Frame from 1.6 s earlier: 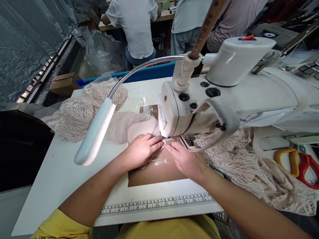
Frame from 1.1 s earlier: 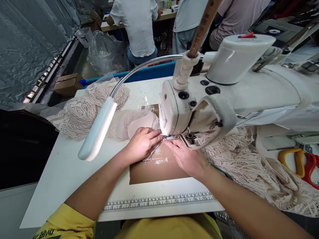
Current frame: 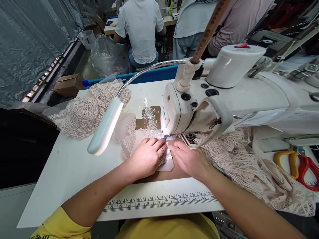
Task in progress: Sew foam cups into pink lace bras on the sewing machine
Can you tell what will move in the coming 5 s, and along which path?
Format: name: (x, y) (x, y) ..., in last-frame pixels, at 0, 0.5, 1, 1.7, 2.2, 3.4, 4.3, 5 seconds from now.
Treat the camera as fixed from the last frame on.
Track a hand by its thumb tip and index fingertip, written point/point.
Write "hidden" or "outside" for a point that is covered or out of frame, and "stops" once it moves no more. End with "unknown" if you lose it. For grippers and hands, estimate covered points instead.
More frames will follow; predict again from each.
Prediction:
pink lace bra piece with foam cup: (151, 147) (150, 142) (145, 133) (140, 128) (144, 148) (152, 185) (152, 194) (156, 185)
black metal thread snips: (222, 173) (222, 173) (222, 173) (208, 167) (201, 163) (180, 163) (161, 164) (168, 157)
left hand: (161, 156)/(168, 145) (160, 152)/(167, 145) (158, 146)/(165, 139) (158, 141)/(158, 132) (154, 162)/(160, 162) (155, 162)/(158, 158) (158, 170)/(148, 171) (145, 161)/(147, 155)
right hand: (176, 150)/(168, 146) (178, 157)/(169, 155) (176, 152)/(167, 148) (182, 156)/(174, 152) (223, 177)/(204, 162) (178, 165)/(169, 152) (159, 164)/(154, 160) (164, 160)/(166, 162)

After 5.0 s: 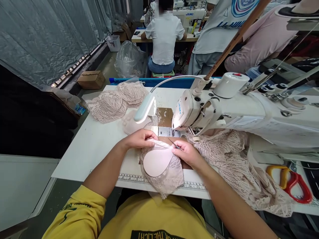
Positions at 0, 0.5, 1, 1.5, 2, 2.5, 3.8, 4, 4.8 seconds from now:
pink lace bra piece with foam cup: (161, 166) (165, 168) (165, 165) (165, 162) (162, 157) (161, 165) (187, 177) stops
pink lace bra piece with foam cup: (133, 123) (133, 123) (133, 123) (133, 123) (133, 123) (133, 123) (148, 150) (152, 155) (152, 162)
black metal thread snips: (175, 145) (178, 147) (178, 144) (178, 143) (180, 146) (177, 147) (182, 147) (170, 144) (175, 144)
left hand: (156, 146)/(157, 143) (167, 147)/(164, 150) (168, 147)/(166, 151) (169, 148)/(164, 152) (157, 142)/(150, 147) (165, 147)/(162, 147) (158, 137)/(156, 138) (158, 140)/(158, 138) (165, 145)/(163, 146)
right hand: (171, 149)/(172, 151) (171, 149)/(169, 151) (171, 145)/(173, 151) (173, 144)/(174, 150) (173, 148)/(173, 150) (171, 150)/(170, 149) (173, 149)/(170, 141) (161, 146)/(160, 142) (173, 146)/(170, 142)

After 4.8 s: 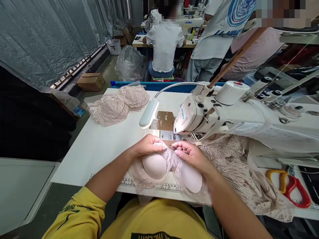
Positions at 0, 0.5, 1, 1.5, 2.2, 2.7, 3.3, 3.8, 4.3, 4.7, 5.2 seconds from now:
pink lace bra piece with foam cup: (154, 166) (155, 167) (154, 169) (151, 168) (153, 169) (152, 167) (153, 169) (161, 164) (167, 159) (165, 148) (164, 141)
black metal thread snips: (177, 148) (172, 150) (172, 148) (173, 157) (174, 147) (165, 149) (166, 149) (177, 147) (186, 147) (178, 150) (177, 151)
left hand: (167, 149)/(165, 150) (168, 152)/(166, 153) (169, 153)/(165, 155) (151, 154)/(151, 150) (164, 153)/(161, 154) (165, 152)/(163, 152) (167, 154)/(160, 156) (155, 151)/(159, 144) (166, 149)/(169, 143) (168, 149)/(173, 140) (167, 147)/(174, 137)
right hand: (175, 151)/(172, 146) (168, 151)/(166, 149) (168, 149)/(166, 149) (166, 156)/(170, 163) (168, 149)/(166, 149) (167, 153)/(165, 151) (166, 150)/(165, 150) (171, 149)/(173, 148) (181, 147)/(184, 152) (183, 152)/(174, 144) (182, 153)/(174, 143)

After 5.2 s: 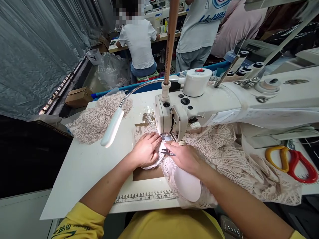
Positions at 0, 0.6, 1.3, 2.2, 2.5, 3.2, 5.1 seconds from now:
pink lace bra piece with foam cup: (186, 185) (186, 185) (188, 182) (82, 111) hidden hidden hidden
pink lace bra piece with foam cup: (150, 147) (148, 143) (146, 139) (71, 126) (86, 126) hidden hidden
black metal thread snips: (168, 153) (167, 154) (189, 156) (108, 114) hidden hidden (211, 151)
left hand: (156, 151)/(162, 139) (157, 148)/(163, 143) (156, 146)/(161, 136) (61, 134)/(65, 134) (102, 131)/(96, 121) (138, 166)/(142, 152) (110, 176)/(114, 165)
right hand: (173, 154)/(164, 144) (174, 154)/(164, 147) (187, 161)/(186, 157) (103, 117)/(96, 108) (126, 141)/(116, 138) (259, 158)/(258, 153) (211, 157)/(200, 146)

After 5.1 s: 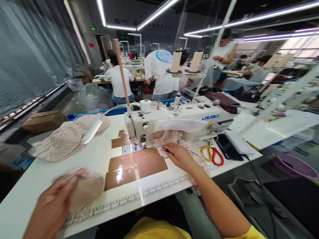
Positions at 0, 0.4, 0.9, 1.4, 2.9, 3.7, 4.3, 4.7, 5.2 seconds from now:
black metal thread snips: (168, 151) (136, 174) (127, 175) (150, 154) (170, 160) stops
pink lace bra piece with foam cup: (82, 191) (103, 185) (106, 184) (112, 197) (70, 176) (68, 177) stops
pink lace bra piece with foam cup: hidden hidden hidden hidden hidden (133, 209) (136, 195) (134, 191) (132, 181)
left hand: (84, 178)/(88, 173) (118, 185)/(119, 187) (117, 184)/(114, 176) (124, 186)/(112, 196) (90, 183)/(88, 170) (130, 216)/(134, 187) (134, 191)/(136, 194) (133, 195)/(134, 195) (133, 191)/(138, 178)
right hand: (165, 153)/(160, 148) (132, 177)/(128, 176) (123, 175)/(128, 186) (142, 157)/(137, 158) unknown

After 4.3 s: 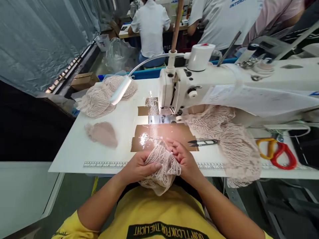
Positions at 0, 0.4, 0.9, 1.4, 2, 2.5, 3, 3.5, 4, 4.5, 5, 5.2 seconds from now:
pink lace bra piece with foam cup: (161, 167) (159, 164) (158, 153) (152, 164) (150, 168) (152, 169) (155, 169) (150, 141) (147, 126) (149, 129) (148, 124) (148, 123)
left hand: (160, 165)/(161, 166) (158, 168)/(158, 167) (158, 164)/(163, 151) (145, 175)/(148, 150) (149, 167)/(150, 162) (151, 159)/(148, 161) (156, 165)/(155, 166) (127, 123)/(124, 130) (166, 133)/(162, 137) (161, 128)/(164, 125) (160, 123)/(163, 122) (160, 122)/(162, 122)
right hand: (165, 162)/(162, 145) (168, 162)/(163, 161) (163, 152)/(164, 155) (158, 166)/(157, 166) (152, 161)/(157, 166) (153, 158)/(155, 160) (158, 161)/(163, 167) (178, 136)/(177, 137) unknown

